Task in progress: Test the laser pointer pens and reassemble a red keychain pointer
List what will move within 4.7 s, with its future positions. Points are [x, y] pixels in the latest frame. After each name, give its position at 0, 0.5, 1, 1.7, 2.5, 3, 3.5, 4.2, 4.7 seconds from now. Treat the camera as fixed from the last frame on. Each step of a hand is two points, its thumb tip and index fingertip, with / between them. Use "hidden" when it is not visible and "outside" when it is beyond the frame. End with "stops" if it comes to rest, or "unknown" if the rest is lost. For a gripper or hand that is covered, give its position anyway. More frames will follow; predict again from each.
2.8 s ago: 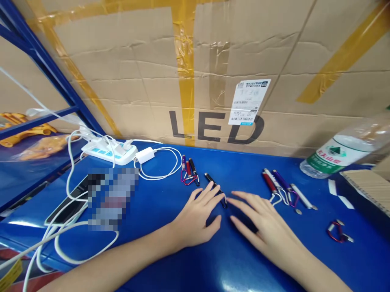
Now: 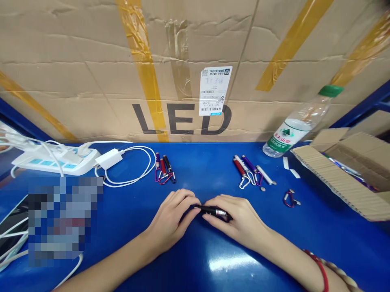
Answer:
black laser pointer pen with carabiner: [211, 211] [210, 209] [211, 211] [212, 207] [214, 214] [214, 208] [213, 203] stops
left hand: [196, 207]/[202, 208] [198, 207]/[201, 208] [195, 205]/[203, 200] [177, 187]/[191, 187] [178, 187]/[191, 189] [178, 187]/[192, 189] [178, 187]/[192, 191] stops
right hand: [205, 215]/[204, 212] [204, 215]/[200, 210] [203, 220]/[200, 210] [204, 215]/[199, 207] [203, 219]/[203, 215] [206, 216]/[203, 208] [207, 210]/[202, 201] stops

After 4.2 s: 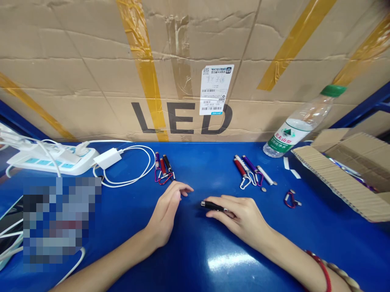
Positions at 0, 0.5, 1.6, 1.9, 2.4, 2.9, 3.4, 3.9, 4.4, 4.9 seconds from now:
black laser pointer pen with carabiner: [214, 207] [214, 205] [213, 207] [210, 211] [212, 217] [212, 211] [211, 209] [210, 209] [210, 211] [212, 216]
right hand: [207, 213]/[202, 203] [208, 212]/[202, 201] [209, 215]/[202, 204] [207, 218]/[200, 207] [204, 225]/[202, 215] [206, 219]/[202, 209] [207, 219]/[202, 206] [208, 218]/[202, 206] [208, 216]/[202, 207] [205, 223]/[204, 215]

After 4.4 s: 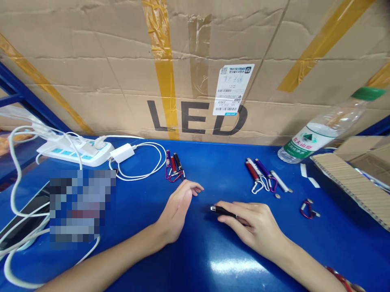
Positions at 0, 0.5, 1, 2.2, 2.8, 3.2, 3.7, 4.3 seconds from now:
black laser pointer pen with carabiner: [224, 212] [226, 218] [227, 211] [225, 203] [228, 185] [237, 174] [243, 171] [243, 171]
left hand: [190, 187]/[203, 192] [191, 187]/[204, 192] [191, 187]/[204, 193] [192, 187]/[204, 194] [194, 189]/[204, 197] [203, 208]/[211, 206] [196, 203]/[198, 188] [198, 205]/[198, 189]
right hand: [220, 217]/[213, 207] [216, 224]/[215, 215] [219, 220]/[215, 208] [222, 204]/[214, 198] [232, 195]/[223, 187] [236, 191]/[237, 179] [230, 192]/[231, 177] [225, 202]/[218, 187]

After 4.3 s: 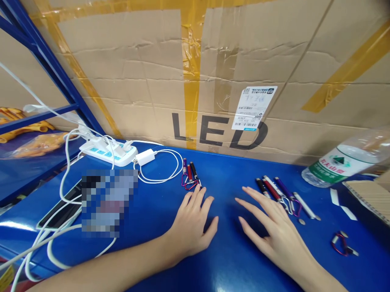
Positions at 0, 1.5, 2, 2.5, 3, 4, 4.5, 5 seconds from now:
black laser pointer pen with carabiner: [194, 170] [194, 170] [209, 194] [214, 207] [217, 215] [231, 226] [229, 220] [238, 237]
left hand: [214, 216]/[214, 200] [227, 247]/[239, 236] [217, 218]/[217, 197] [212, 210]/[218, 198] [216, 216]/[217, 213] [227, 226]/[227, 221] [225, 221]/[225, 214] [229, 234]/[230, 228]
right hand: [243, 218]/[236, 201] [241, 221]/[229, 206] [239, 228]/[223, 216] [238, 227]/[235, 226] [240, 226]/[239, 230] [235, 231]/[230, 225] [240, 225]/[235, 219] [235, 237]/[236, 236]

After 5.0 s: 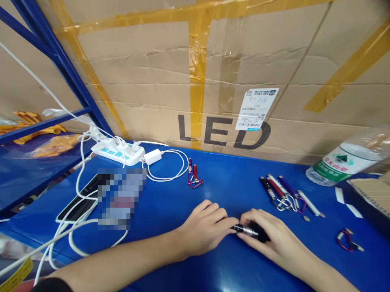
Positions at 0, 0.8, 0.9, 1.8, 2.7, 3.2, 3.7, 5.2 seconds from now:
black laser pointer pen with carabiner: [244, 230] [236, 229] [235, 228] [237, 222] [240, 221] stops
left hand: [235, 226]/[236, 222] [229, 228]/[233, 224] [228, 227]/[232, 224] [223, 212]/[229, 202] [222, 206]/[229, 202] [223, 210]/[231, 207] [224, 209]/[231, 207] [224, 207]/[232, 204]
right hand: [241, 230]/[242, 228] [228, 230]/[237, 237] [227, 228]/[231, 236] [234, 228]/[223, 217] [238, 226]/[230, 220] [237, 230]/[231, 222] [238, 227]/[230, 219] [236, 226]/[231, 221]

